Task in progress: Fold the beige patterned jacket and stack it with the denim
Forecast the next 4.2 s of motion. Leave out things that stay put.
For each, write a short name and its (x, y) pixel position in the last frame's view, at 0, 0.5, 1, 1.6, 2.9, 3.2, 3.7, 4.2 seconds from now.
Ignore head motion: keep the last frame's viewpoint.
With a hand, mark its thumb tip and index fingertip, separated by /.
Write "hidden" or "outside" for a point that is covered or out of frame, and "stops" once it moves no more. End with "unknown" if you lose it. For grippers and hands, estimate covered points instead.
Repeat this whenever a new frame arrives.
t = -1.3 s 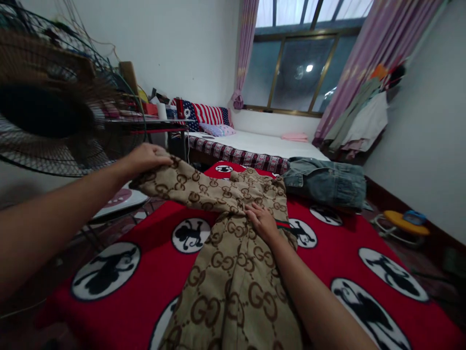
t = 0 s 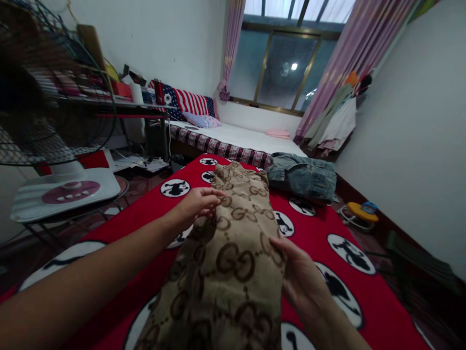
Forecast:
beige patterned jacket: (237, 248) (237, 236) (231, 234) (228, 251) (249, 165) (237, 186) (237, 190) (237, 214)
left hand: (221, 206)/(225, 201) (251, 229)/(249, 205) (224, 198)/(224, 192) (205, 208)/(211, 203) (223, 155)/(222, 150) (226, 182)/(220, 176) (226, 187)/(220, 182) (221, 187)/(228, 176)
right hand: (266, 241)/(257, 228) (253, 272)/(255, 270) (241, 216)/(241, 201) (247, 217)/(243, 207) unknown

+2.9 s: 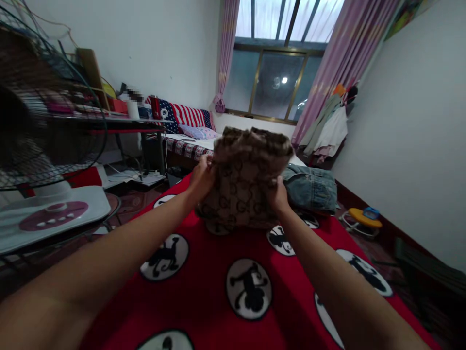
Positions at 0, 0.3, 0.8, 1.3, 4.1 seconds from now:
beige patterned jacket: (246, 180) (235, 200) (235, 204) (236, 234) (263, 219)
left hand: (219, 171)/(218, 166) (223, 196)/(217, 190) (223, 202)/(217, 196) (218, 204)/(226, 191) (222, 200)/(225, 191)

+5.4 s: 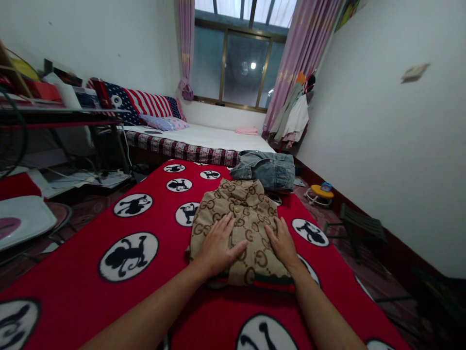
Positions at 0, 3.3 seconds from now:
beige patterned jacket: (242, 228) (264, 159)
left hand: (246, 242)/(238, 220) (209, 203)/(210, 200)
right hand: (267, 226)/(272, 216) (285, 159)/(298, 162)

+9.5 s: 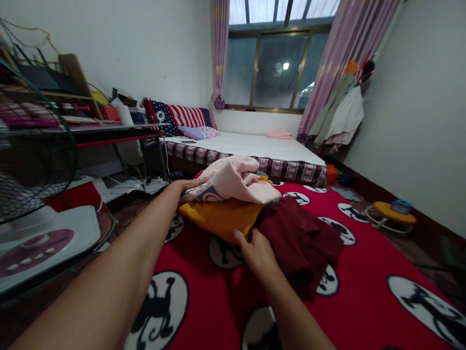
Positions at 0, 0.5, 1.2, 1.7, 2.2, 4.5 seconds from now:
mustard yellow garment: (220, 218) (223, 220) (214, 245) (203, 221) (185, 199) (197, 210)
pale pink printed sweatshirt: (232, 181) (233, 181) (204, 193) (221, 181) (218, 180) (208, 185)
maroon garment: (299, 241) (299, 241) (299, 241) (299, 241) (299, 241) outside
right hand: (233, 229)/(241, 237) (246, 220)/(247, 218) (231, 234)/(238, 212) (218, 232)/(225, 212) unknown

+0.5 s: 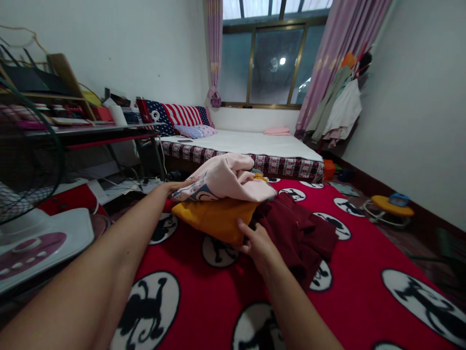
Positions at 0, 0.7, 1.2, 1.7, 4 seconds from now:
mustard yellow garment: (215, 219) (207, 244) (196, 220) (174, 200) (189, 210)
pale pink printed sweatshirt: (224, 179) (196, 192) (214, 179) (210, 178) (199, 184)
maroon garment: (297, 236) (297, 236) (297, 236) (297, 236) outside
right hand: (238, 218)/(241, 216) (223, 233)/(231, 210) (211, 231)/(218, 211) unknown

